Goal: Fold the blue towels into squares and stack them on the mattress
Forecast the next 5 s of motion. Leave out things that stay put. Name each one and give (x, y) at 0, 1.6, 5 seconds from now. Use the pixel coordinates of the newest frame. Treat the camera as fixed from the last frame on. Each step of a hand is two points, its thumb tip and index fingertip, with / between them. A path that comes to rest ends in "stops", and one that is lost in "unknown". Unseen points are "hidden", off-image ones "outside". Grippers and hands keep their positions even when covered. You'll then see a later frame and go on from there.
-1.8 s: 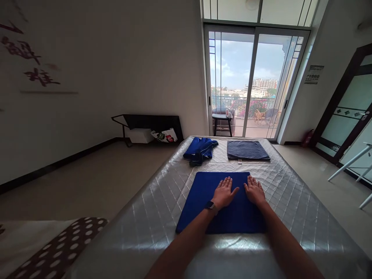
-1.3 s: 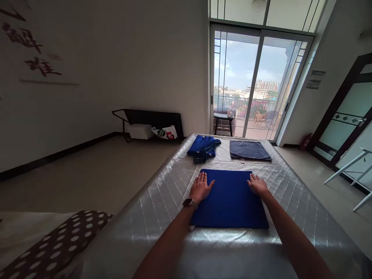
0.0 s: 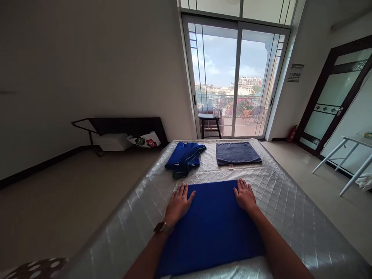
left hand: (193, 192)/(186, 184) (224, 171)/(222, 164) unknown
right hand: (234, 187)/(238, 179) (258, 165)/(258, 162) unknown

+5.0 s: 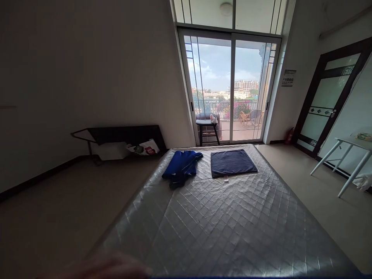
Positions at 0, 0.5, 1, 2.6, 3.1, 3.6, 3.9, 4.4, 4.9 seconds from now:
blue towel: hidden hidden (245, 229) (232, 161) stops
blue towel: (174, 166) (174, 166) (174, 166) (174, 166) (169, 166) (139, 191) (194, 237) outside outside

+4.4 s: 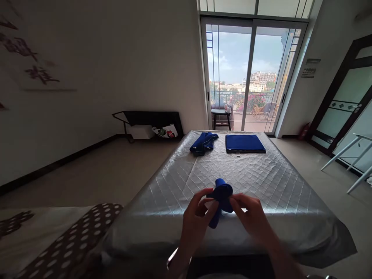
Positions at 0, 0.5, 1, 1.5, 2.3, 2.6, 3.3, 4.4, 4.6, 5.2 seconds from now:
blue towel: (220, 199) (224, 200) (225, 188) (226, 178) (221, 177) (223, 182) stops
left hand: (217, 199)/(212, 189) (194, 192)/(195, 187) unknown
right hand: (229, 198)/(226, 204) (259, 190)/(252, 191) unknown

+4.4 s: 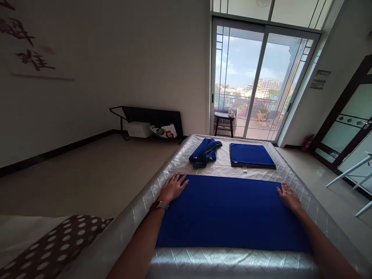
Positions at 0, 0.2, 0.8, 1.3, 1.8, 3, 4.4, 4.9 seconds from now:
right hand: (279, 188)/(282, 182) (276, 185)/(279, 181) (234, 188)/(238, 179) (278, 187)/(284, 183) (213, 187)/(217, 178) (219, 187)/(223, 178) (240, 189)/(241, 180) (276, 188)/(280, 182)

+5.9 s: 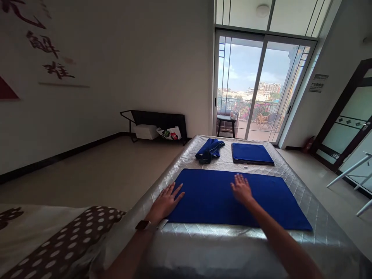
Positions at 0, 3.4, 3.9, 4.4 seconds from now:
right hand: (233, 183)/(236, 175) (275, 180)/(277, 175) (275, 180)/(275, 175) (278, 178)/(275, 176)

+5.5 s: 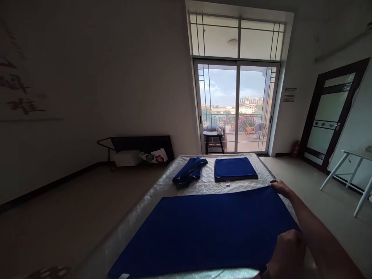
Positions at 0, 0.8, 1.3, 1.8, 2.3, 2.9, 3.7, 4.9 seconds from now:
blue towel: (209, 231) (180, 231) (179, 236) (181, 232) (197, 215) (215, 210) (198, 217) (201, 232)
right hand: (268, 183)/(267, 183) (173, 185)/(170, 184) (164, 197)/(163, 198) (178, 183)/(174, 184) (233, 152)/(232, 151) (201, 175)/(197, 174) (241, 239)/(234, 240) (247, 176)/(244, 177)

